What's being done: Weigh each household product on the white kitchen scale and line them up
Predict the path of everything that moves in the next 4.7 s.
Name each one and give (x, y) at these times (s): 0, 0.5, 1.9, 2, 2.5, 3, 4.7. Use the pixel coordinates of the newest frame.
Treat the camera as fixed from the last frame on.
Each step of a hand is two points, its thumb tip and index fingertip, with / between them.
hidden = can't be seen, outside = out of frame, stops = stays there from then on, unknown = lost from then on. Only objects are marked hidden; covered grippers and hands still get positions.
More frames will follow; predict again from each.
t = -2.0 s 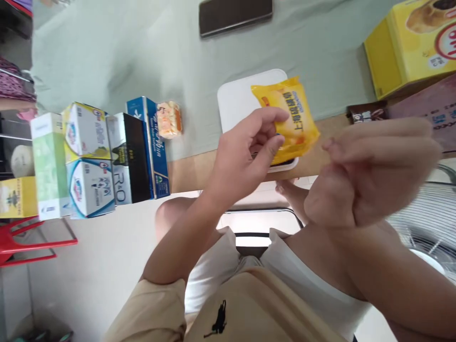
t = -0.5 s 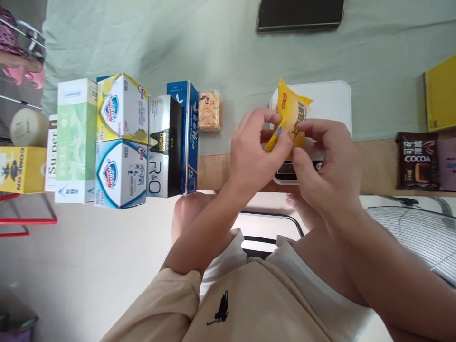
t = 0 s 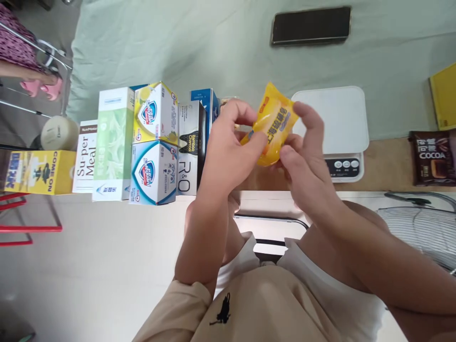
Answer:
yellow soap packet: (271, 124) (238, 156) (229, 155) stops
brown cocoa snack packet: (432, 158) (432, 158) (432, 158) (442, 128) (432, 145) outside (286, 91)
left hand: (264, 135)/(259, 127) (211, 102)/(216, 110) (421, 125)/(430, 158) outside outside/(439, 136) unknown
right hand: (278, 149)/(286, 109) (240, 180)/(232, 148) (406, 159)/(426, 122) (397, 166)/(412, 132) (411, 170)/(407, 140) (446, 150)/outside (283, 138)/(278, 111)

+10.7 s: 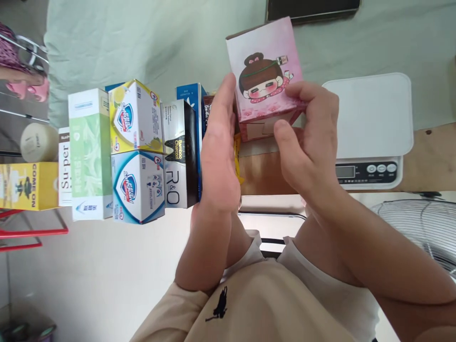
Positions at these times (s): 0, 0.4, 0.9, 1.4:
yellow cream puff box: hidden outside outside (454, 62)
right hand: (269, 131)/(278, 95) (297, 136)/(300, 98) outside outside

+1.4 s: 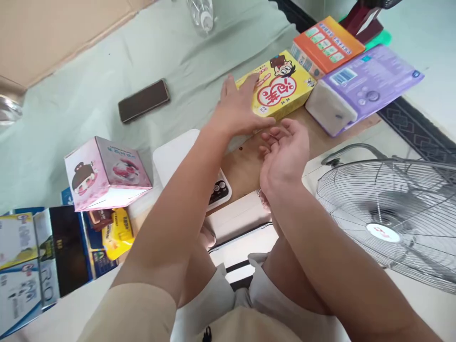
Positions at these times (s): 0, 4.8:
yellow cream puff box: (274, 87) (84, 160)
left hand: (265, 125)/(257, 77) (204, 227)/(208, 181)
right hand: (297, 119)/(284, 122) (253, 145)/(247, 143)

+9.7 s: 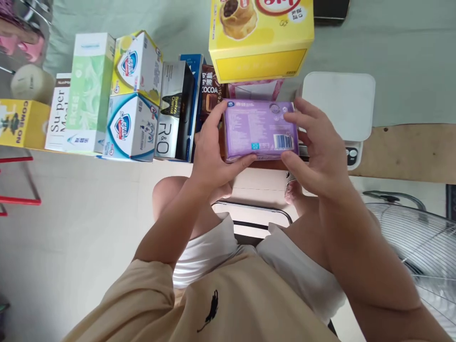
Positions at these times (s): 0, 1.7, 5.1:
purple tissue pack: (261, 130) (244, 119) (244, 119)
orange soap multipack: outside outside (351, 77)
right hand: (279, 156)/(282, 119) outside (409, 89)/(419, 72)

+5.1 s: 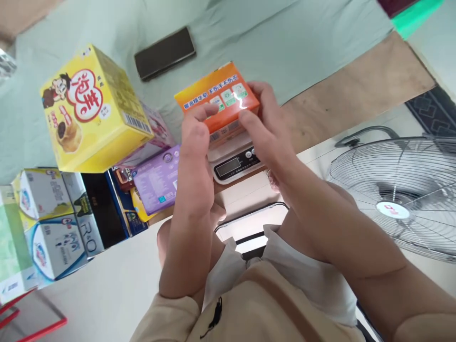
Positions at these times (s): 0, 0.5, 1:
orange soap multipack: (217, 103) (315, 58) (402, 19)

